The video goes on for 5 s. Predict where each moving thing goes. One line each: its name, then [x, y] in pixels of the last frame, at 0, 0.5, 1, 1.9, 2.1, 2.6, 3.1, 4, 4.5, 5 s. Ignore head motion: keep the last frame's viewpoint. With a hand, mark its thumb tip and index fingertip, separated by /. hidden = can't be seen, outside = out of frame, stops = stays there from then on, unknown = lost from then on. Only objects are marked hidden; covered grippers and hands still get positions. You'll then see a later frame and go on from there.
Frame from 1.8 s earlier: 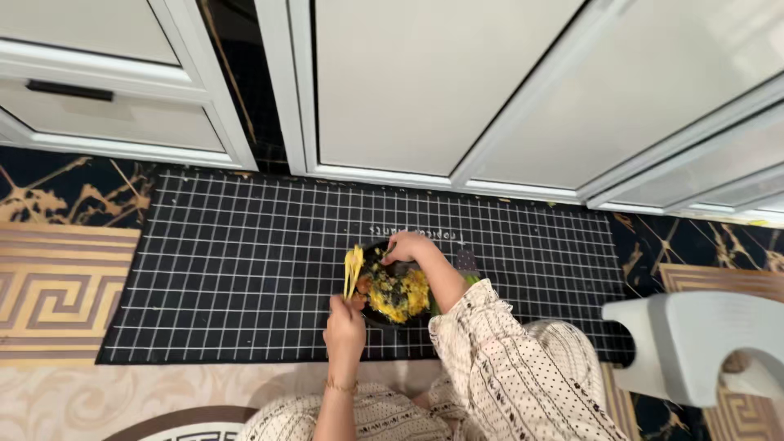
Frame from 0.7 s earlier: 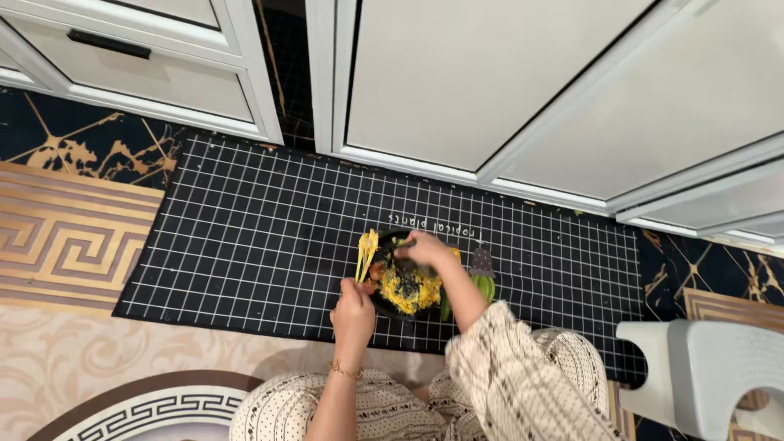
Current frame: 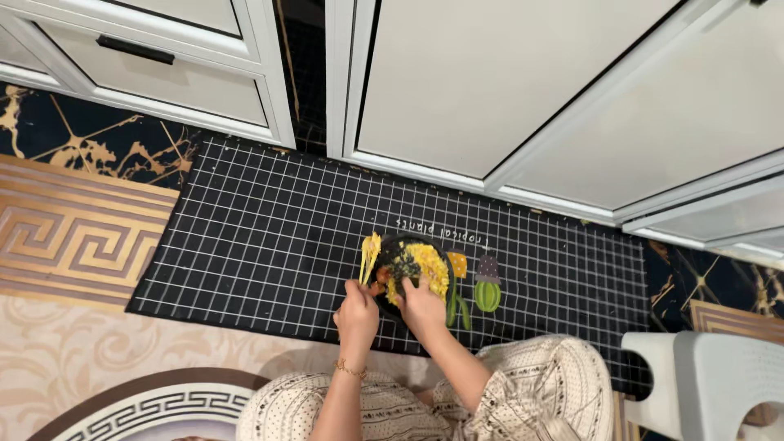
dark stone pestle: [405, 281] [421, 269] [413, 291] [407, 281] [404, 268] [410, 274] [434, 283] [405, 264] stops
right hand: [398, 294]/[405, 274] [413, 276]/[417, 270] [407, 304]/[415, 285] [401, 294]/[408, 279] [398, 270]/[407, 260] [404, 277]/[415, 267] [423, 285]/[436, 275] [397, 269]/[409, 262] [399, 274]/[408, 264] [394, 275]/[404, 257]

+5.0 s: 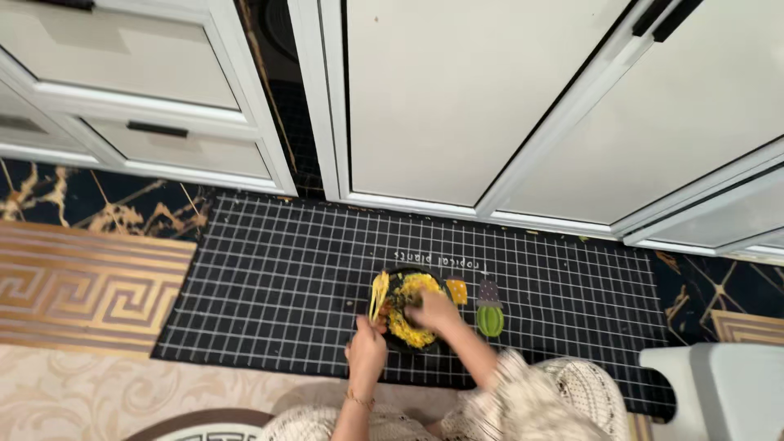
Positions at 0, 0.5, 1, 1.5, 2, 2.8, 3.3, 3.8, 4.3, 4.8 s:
dark stone pestle: [414, 303] [412, 320] [409, 290] [414, 306] [413, 302] [418, 300] [402, 278] [417, 306] [417, 323] [412, 304]
right hand: [406, 311]/[416, 293] [410, 339]/[413, 318] [404, 308]/[409, 287] [405, 325]/[412, 308] [408, 317]/[421, 302] [412, 312]/[425, 299] [400, 293]/[407, 278] [410, 326]/[415, 305] [416, 341]/[412, 323] [403, 315]/[414, 305]

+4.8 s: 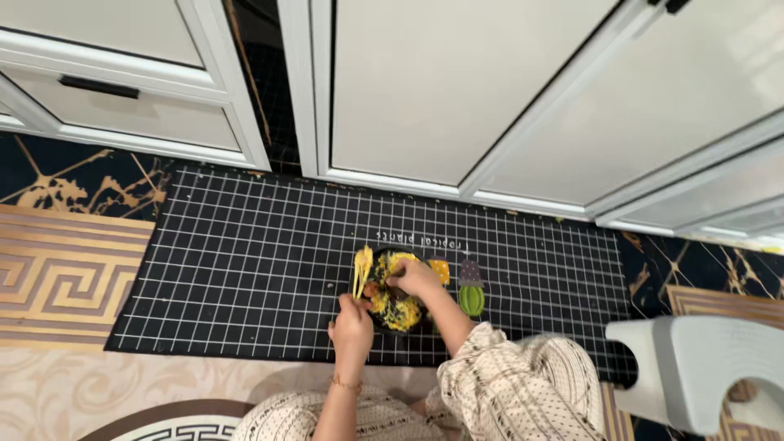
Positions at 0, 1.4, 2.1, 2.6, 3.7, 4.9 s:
yellow tongs: [360, 273] [362, 271] [392, 304] [396, 288] [356, 280] [357, 267]
dark stone pestle: [394, 274] [422, 259] [417, 272] [433, 272] [395, 272] [405, 288]
left hand: [358, 302]/[358, 303] [362, 304]/[360, 301] [378, 331]/[375, 324] [382, 322]/[380, 313] [352, 314]/[351, 313] [358, 300]/[357, 303]
right hand: [386, 286]/[397, 275] [412, 265]/[419, 256] [409, 277]/[418, 261] [423, 272]/[432, 260] [387, 280]/[398, 269] [399, 296]/[408, 282]

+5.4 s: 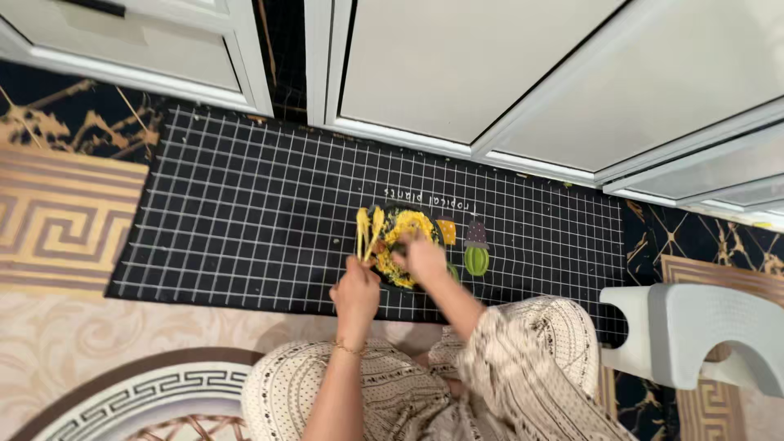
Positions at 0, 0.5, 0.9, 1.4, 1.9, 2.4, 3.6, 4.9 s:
dark stone pestle: [401, 247] [404, 248] [399, 242] [408, 268] [432, 241] [419, 257] [412, 253] [396, 232]
right hand: [394, 259]/[405, 244] [390, 253]/[402, 246] [391, 249]/[403, 237] [399, 272]/[412, 258] [420, 245]/[430, 236] [405, 263]/[416, 251] [400, 257]/[413, 243] [386, 250]/[393, 226]

